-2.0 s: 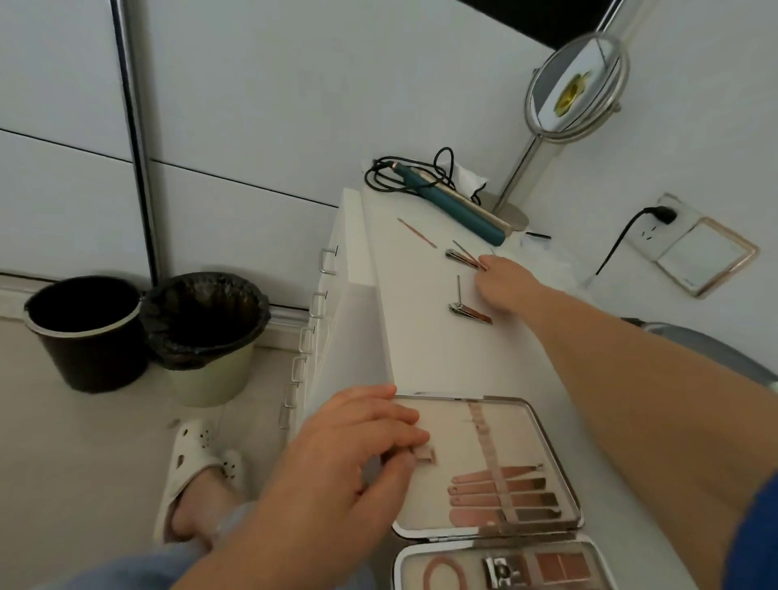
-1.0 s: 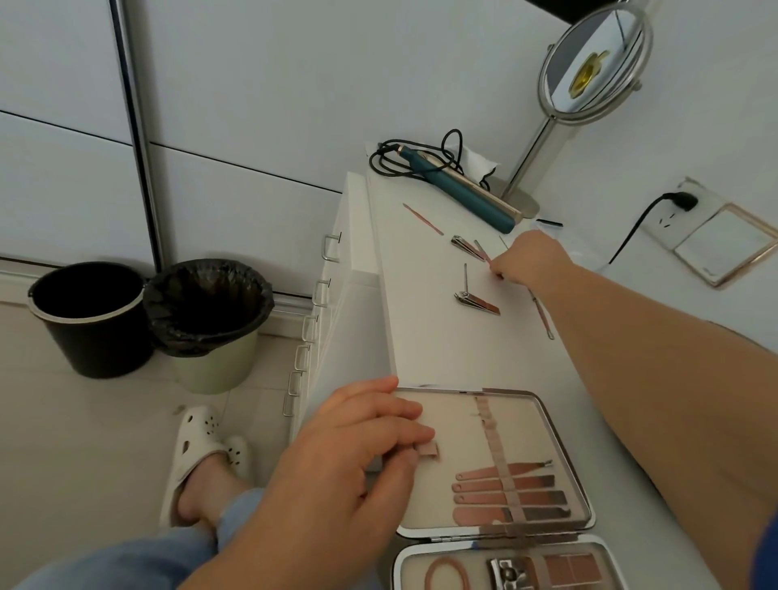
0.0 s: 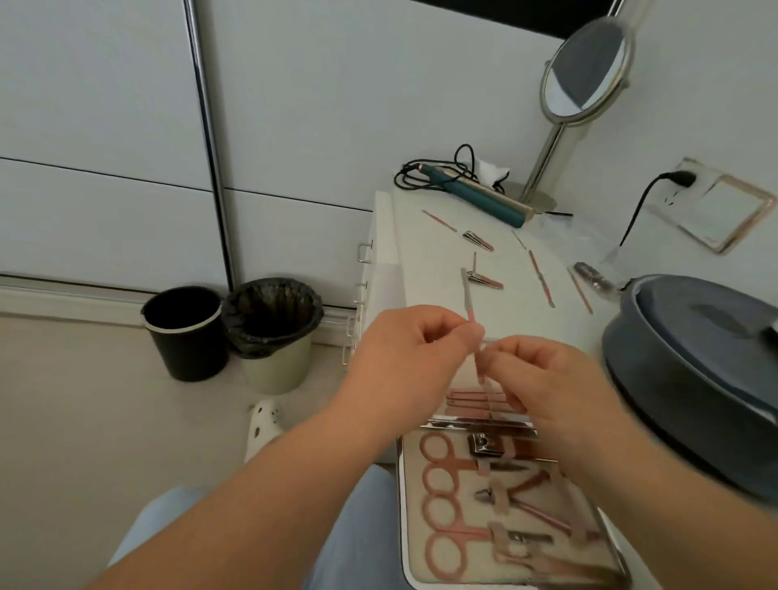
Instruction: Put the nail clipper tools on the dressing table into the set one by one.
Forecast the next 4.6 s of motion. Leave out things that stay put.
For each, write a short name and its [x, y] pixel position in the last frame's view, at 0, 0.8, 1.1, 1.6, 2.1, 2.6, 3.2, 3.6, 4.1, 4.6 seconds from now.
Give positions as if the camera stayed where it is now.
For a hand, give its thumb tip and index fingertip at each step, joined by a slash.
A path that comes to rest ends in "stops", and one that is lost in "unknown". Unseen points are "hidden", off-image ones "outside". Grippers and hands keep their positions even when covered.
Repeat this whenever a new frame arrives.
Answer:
pink manicure tool with flat steel tip: [469, 311] [520, 385] [553, 388] [530, 382] [508, 383] [505, 383] [492, 382] [486, 383] [478, 382] [485, 383]
left hand: [483, 318]/[484, 341] [491, 374]/[503, 376] [445, 377]/[467, 369] [473, 377]/[465, 378] [468, 365]/[477, 363] [465, 391]/[485, 349] [469, 394]/[488, 354] [481, 392]/[487, 358] [467, 390]/[470, 365] [470, 391]/[474, 360]
right hand: [472, 343]/[478, 378] [543, 370]/[549, 364] [585, 369]/[589, 369] [560, 366]/[571, 362] [531, 379]/[538, 375] [522, 374]/[525, 384] [494, 374]/[499, 381] [488, 375]/[489, 379] [481, 368]/[477, 368] [487, 376]/[489, 381]

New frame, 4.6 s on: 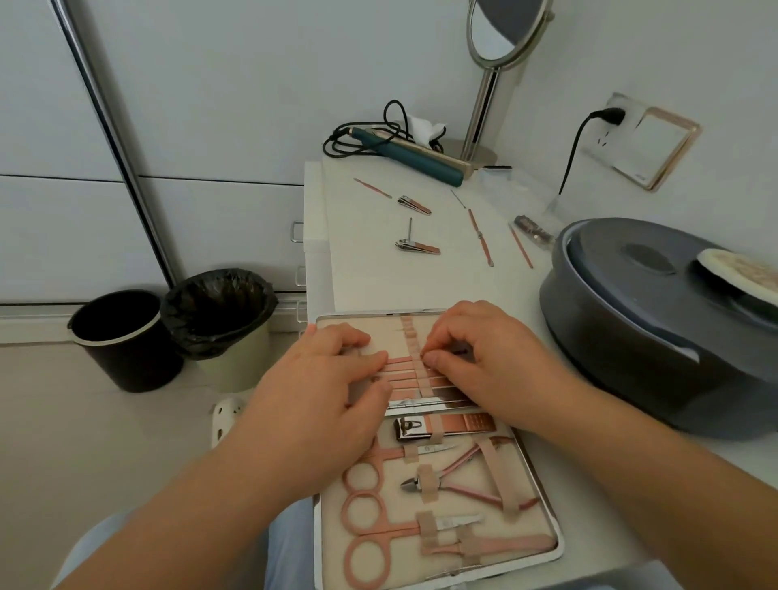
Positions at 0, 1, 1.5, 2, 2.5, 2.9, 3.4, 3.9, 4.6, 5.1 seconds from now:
pink double-ended cuticle pusher: [486, 249] [466, 263] [462, 269] [457, 275] [427, 330] [425, 353] [466, 339] [451, 346] [437, 345] [426, 347]
left hand: [391, 372]/[398, 335] [361, 360]/[377, 322] [361, 362]/[375, 324] [368, 366]/[381, 332] [393, 332]/[389, 300] [404, 323]/[397, 351] [389, 330]/[398, 323] [390, 353]/[396, 356] [406, 350]/[412, 338] [403, 352]/[409, 338]
right hand: [415, 351]/[417, 356] [446, 281]/[465, 297] [478, 269]/[475, 273] [467, 277]/[478, 287] [425, 332]/[423, 352] [431, 353]/[430, 368] [490, 323]/[484, 331] [467, 333]/[473, 334] [449, 323]/[442, 327] [437, 330]/[431, 336]

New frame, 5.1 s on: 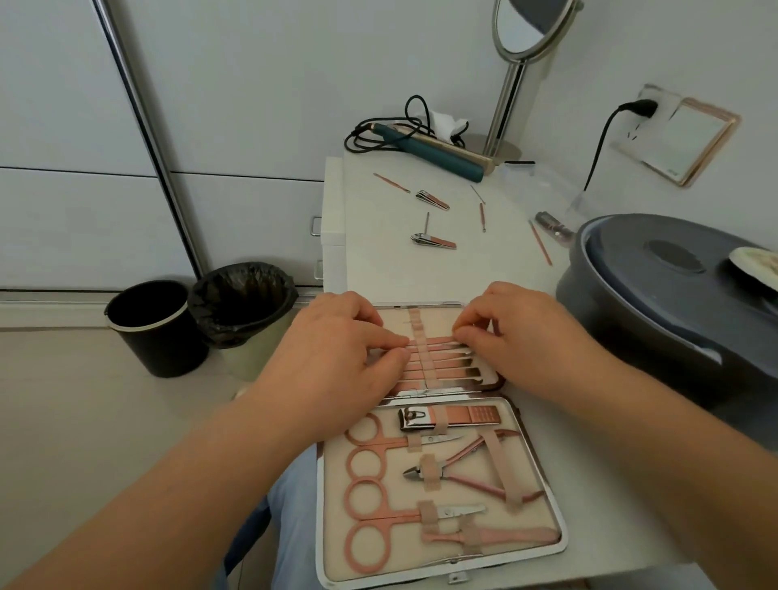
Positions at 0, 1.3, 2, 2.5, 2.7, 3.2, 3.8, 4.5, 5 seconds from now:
slim pink cuticle trimmer: [393, 182] [393, 182] [393, 182] [393, 182] [393, 182] [390, 187] [358, 184] [401, 336] [478, 321]
open manicure set case: [413, 398] [417, 401] [419, 392] [410, 391] [410, 391] [411, 379] [432, 401] [419, 391] [419, 391]
left hand: [412, 342]/[419, 329] [401, 327]/[408, 336] [384, 339]/[405, 310] [286, 315]/[310, 302] [291, 295]/[306, 270] [340, 292]/[367, 281] [352, 295]/[370, 287] [370, 309]/[376, 326] [394, 324]/[411, 306]
right hand: [448, 322]/[442, 328] [434, 346]/[439, 340] [431, 324]/[432, 308] [373, 193]/[385, 188] [371, 190]/[389, 188] [393, 181]/[388, 181] [355, 193]/[360, 178] [422, 339]/[422, 325] [510, 315]/[502, 326]

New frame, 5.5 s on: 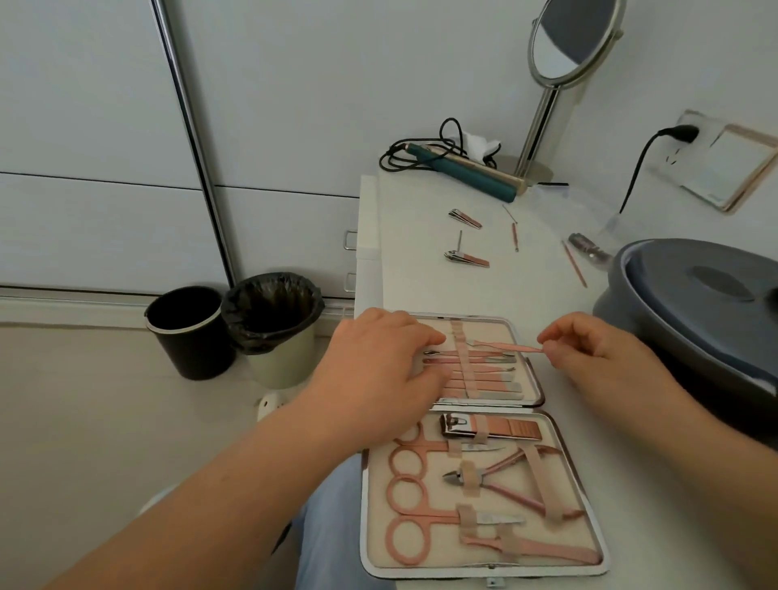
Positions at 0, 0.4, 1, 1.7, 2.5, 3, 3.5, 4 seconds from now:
slim pink cuticle trimmer: [509, 348] [512, 351] [490, 344] [472, 347] [467, 347] [463, 362] stops
left hand: [454, 356]/[454, 321] [459, 356]/[460, 324] [463, 352]/[471, 322] [461, 358]/[461, 330] [455, 351]/[450, 332] [417, 334]/[431, 315] [406, 339]/[424, 334] [403, 342]/[421, 339]
right hand: [537, 340]/[532, 348] [545, 345]/[535, 358] [496, 330]/[497, 334] [473, 332]/[474, 341] [471, 332]/[467, 339] [497, 256]/[492, 257] [519, 247]/[517, 255] [509, 241]/[518, 252]

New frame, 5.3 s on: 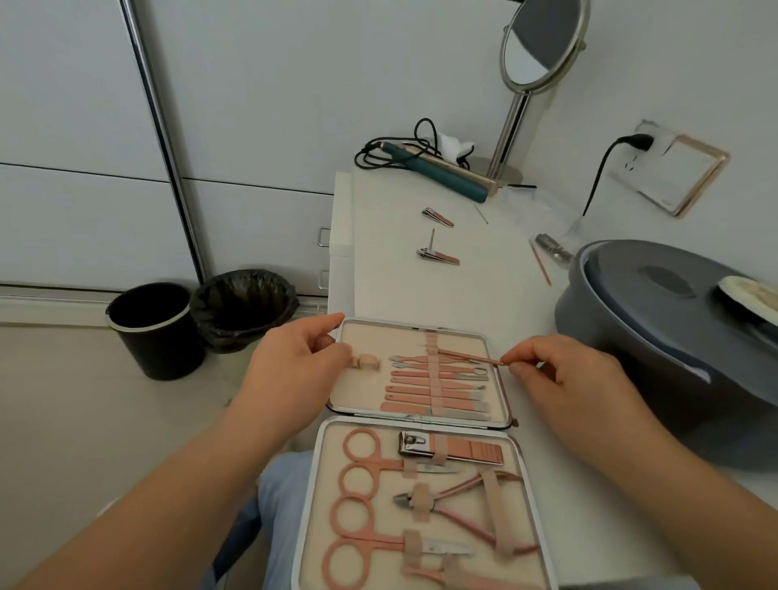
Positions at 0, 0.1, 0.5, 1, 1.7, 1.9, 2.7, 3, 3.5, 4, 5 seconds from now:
rose-gold ear pick: [468, 356] [469, 359] [456, 357] [438, 359] [430, 362] [430, 361] [436, 366] stops
thin metal blackhead needle: [432, 240] [432, 240] [432, 240] [432, 240] [432, 240] [432, 240] [432, 240] [432, 240] [428, 243] [395, 241] [450, 345]
open manicure set case: [418, 421] [418, 423] [417, 433] stops
left hand: [348, 339]/[374, 322] [347, 342]/[369, 316] [342, 344]/[351, 306] [399, 352]/[416, 328] [391, 370]/[417, 338] [393, 367]/[416, 335] [369, 335]/[393, 329] [371, 336]/[393, 327] [374, 339]/[389, 329] [375, 338]/[391, 327] [423, 341]/[435, 345]
right hand: [509, 357]/[493, 363] [508, 363]/[491, 369] [490, 349]/[473, 353] [456, 343]/[448, 353] [450, 349]/[436, 353] [449, 351]/[436, 355] [433, 229]/[428, 239] [439, 233]/[438, 243] [422, 230]/[432, 234] [389, 230]/[390, 251] [476, 347]/[468, 357]

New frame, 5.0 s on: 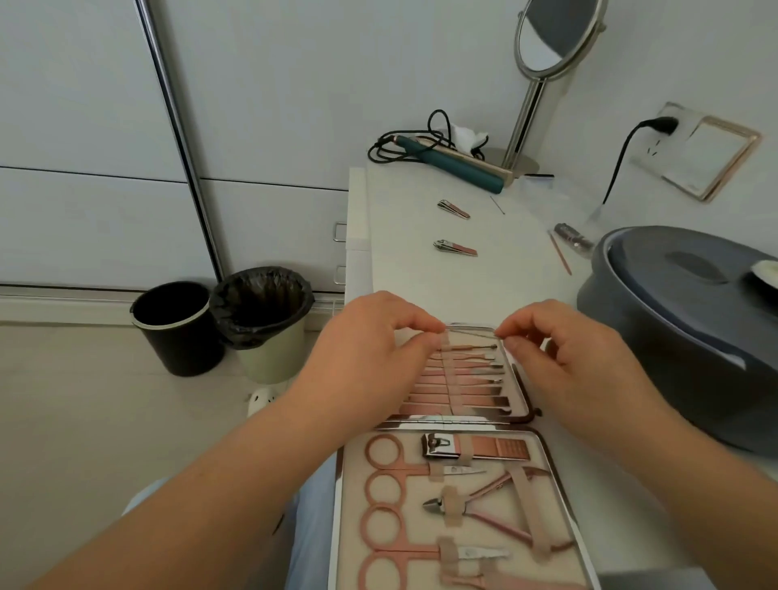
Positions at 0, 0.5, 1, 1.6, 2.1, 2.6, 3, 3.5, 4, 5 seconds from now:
thin metal blackhead needle: [472, 333] [464, 343] [460, 344] [463, 342] [462, 342] [457, 341] [450, 343] stops
left hand: [445, 330]/[457, 334] [427, 337]/[438, 333] [428, 339]/[441, 330] [447, 345]/[457, 321] [447, 346]/[457, 320] [446, 346]/[460, 319] [437, 342]/[440, 313] [438, 344]/[444, 317] [435, 344]/[445, 319] [404, 315]/[421, 295]
right hand: [498, 336]/[490, 345] [500, 332]/[485, 336] [481, 326]/[469, 334] [476, 324]/[468, 330] [472, 325]/[468, 332] [454, 327]/[447, 325] [462, 332]/[463, 335] [454, 326]/[457, 332] [467, 326]/[468, 335] [462, 298]/[462, 304]

